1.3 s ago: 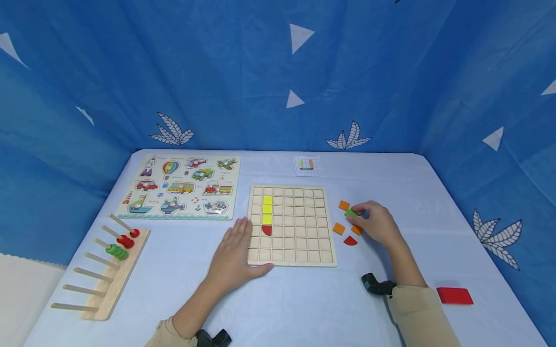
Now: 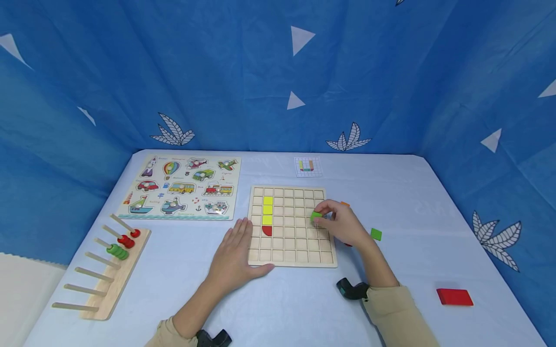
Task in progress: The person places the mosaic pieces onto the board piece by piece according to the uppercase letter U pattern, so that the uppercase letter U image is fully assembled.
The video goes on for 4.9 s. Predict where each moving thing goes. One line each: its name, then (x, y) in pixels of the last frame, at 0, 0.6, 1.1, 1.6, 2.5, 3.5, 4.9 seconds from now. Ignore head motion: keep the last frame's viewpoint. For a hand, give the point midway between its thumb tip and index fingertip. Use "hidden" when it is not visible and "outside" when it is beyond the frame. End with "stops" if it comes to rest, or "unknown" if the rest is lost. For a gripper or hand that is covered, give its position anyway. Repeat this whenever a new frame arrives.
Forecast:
green square tile: (316, 216) (286, 225) (278, 229) stops
right hand: (314, 218) (283, 228) (275, 233) (274, 233) (291, 224) (361, 221) (374, 233)

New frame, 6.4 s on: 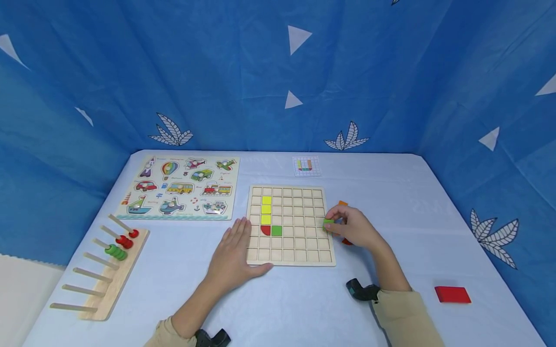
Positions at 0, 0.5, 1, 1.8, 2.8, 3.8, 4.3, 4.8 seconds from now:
green square tile: (328, 223) (297, 225) (288, 226) stops
right hand: (326, 224) (293, 228) (284, 230) (284, 236) (337, 218) (349, 235) (348, 241) (347, 244)

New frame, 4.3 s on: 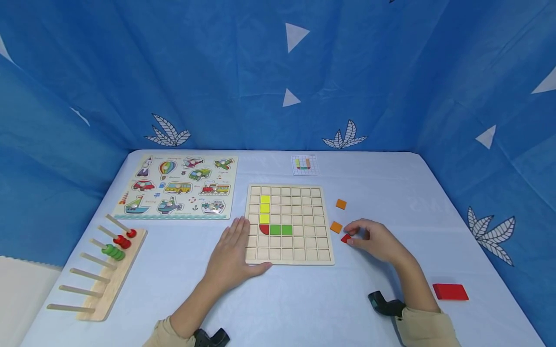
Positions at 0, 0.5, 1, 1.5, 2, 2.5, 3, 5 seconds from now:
red quarter-circle tile: (346, 238) (347, 238) (346, 238) (346, 237) (344, 237) (341, 234) (320, 227) (298, 227)
right hand: (346, 239) (346, 242) (346, 241) (344, 242) (339, 242) (338, 237) (317, 228) (293, 233)

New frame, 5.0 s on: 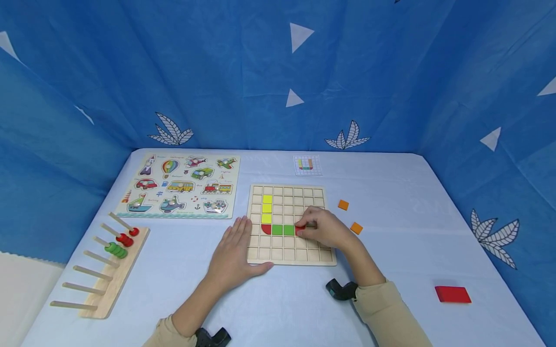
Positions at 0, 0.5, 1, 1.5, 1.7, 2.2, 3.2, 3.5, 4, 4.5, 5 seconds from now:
orange square tile: (338, 228) (338, 228) (338, 228) (338, 228) (338, 228) (338, 228) (338, 227) (339, 227) (339, 223) (321, 219) (304, 218)
right hand: (295, 233) (298, 228) (319, 216) (340, 216) (341, 217) (339, 222) (336, 230) (337, 230) (336, 225) (318, 220) (300, 219)

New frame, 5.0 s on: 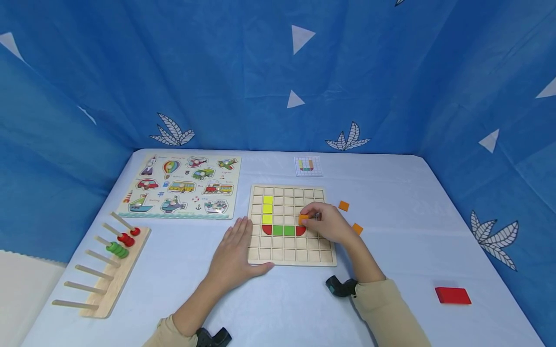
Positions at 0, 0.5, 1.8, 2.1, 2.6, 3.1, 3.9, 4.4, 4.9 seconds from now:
right hand: (301, 220) (298, 220) (305, 212) (318, 206) (342, 200) (346, 202) (344, 206) (346, 205) (337, 204)

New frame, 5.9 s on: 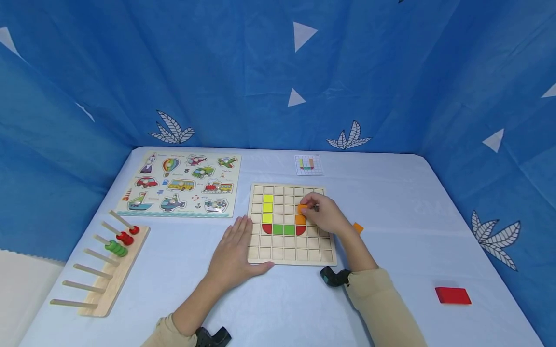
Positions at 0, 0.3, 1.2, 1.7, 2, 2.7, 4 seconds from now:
right hand: (301, 209) (299, 207) (297, 210) (308, 209) (327, 211) (357, 214) (356, 227)

